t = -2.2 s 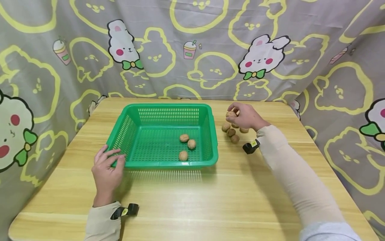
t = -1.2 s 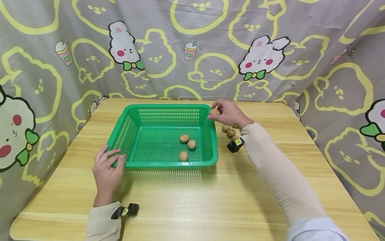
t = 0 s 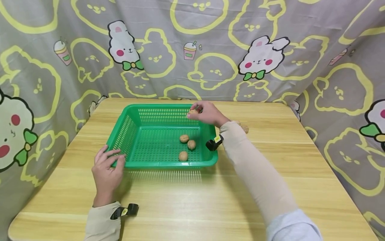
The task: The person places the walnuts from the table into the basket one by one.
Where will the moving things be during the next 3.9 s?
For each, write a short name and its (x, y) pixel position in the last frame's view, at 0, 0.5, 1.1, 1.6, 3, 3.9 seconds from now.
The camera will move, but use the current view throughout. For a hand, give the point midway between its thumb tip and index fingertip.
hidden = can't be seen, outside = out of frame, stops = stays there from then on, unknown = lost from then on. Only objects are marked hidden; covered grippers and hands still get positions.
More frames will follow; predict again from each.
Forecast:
brown walnut: (193, 113) (184, 121) (183, 135) (183, 142) (179, 148) (179, 148)
right hand: (189, 114) (179, 122) (179, 134) (181, 139) (205, 105) (266, 117)

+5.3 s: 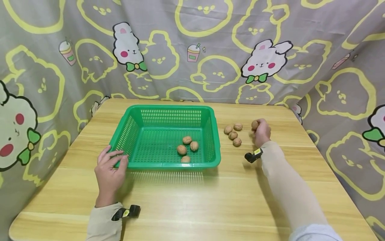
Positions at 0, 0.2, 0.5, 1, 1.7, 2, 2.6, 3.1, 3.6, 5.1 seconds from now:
brown walnut: (256, 125) (262, 122) (256, 117) (245, 110) (221, 112) (212, 113) (198, 124) (193, 136) (192, 138) (201, 161)
right hand: (257, 124) (265, 122) (257, 114) (245, 105) (220, 104) (210, 106) (194, 121) (188, 137) (190, 140) (201, 121)

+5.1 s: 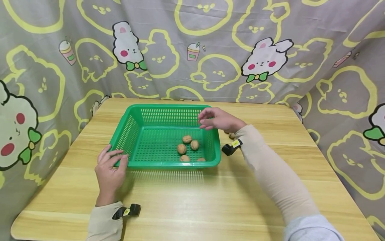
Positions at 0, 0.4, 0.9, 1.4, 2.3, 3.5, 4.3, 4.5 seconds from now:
brown walnut: (238, 126) (238, 126) (238, 126) (238, 126) (241, 128) (240, 125) (234, 119) (232, 117)
right hand: (200, 121) (216, 113) (232, 116) (244, 117) (241, 130) (239, 124) (231, 116) (229, 114)

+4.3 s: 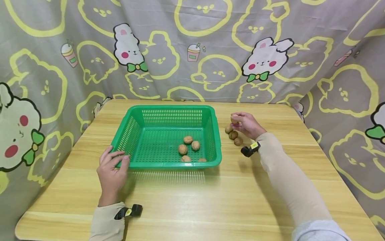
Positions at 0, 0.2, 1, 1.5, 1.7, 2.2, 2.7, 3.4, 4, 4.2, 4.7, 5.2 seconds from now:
brown walnut: (235, 119) (232, 117) (225, 113) (216, 113) (213, 112) (203, 116) (197, 117) (186, 125) (142, 131) stops
right hand: (232, 116) (230, 114) (224, 107) (215, 106) (212, 107) (200, 112) (194, 113) (185, 122) (185, 122) (186, 121) (190, 115) (207, 107)

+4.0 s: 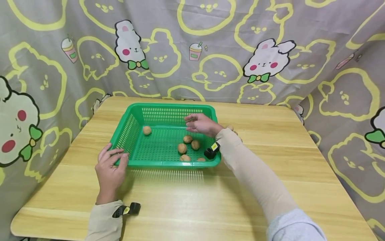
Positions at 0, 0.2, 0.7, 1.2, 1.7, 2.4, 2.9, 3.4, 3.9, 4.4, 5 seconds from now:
brown walnut: (238, 141) (238, 141) (238, 141) (238, 141) (238, 141) (238, 141) (239, 142) (238, 134) (235, 128) (230, 120) (225, 116)
right hand: (186, 121) (186, 120) (191, 114) (209, 106) (232, 115) (236, 134) (236, 137) (237, 132) (234, 123) (228, 116) (222, 111)

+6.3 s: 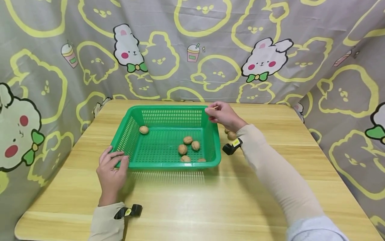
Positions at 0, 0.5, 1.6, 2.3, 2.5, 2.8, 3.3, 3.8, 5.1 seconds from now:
brown walnut: (211, 113) (202, 112) (186, 121) (185, 125) (184, 126) (171, 151) stops
right hand: (207, 109) (197, 108) (183, 118) (181, 121) (181, 121) (182, 121) (185, 118) (195, 110) (235, 116)

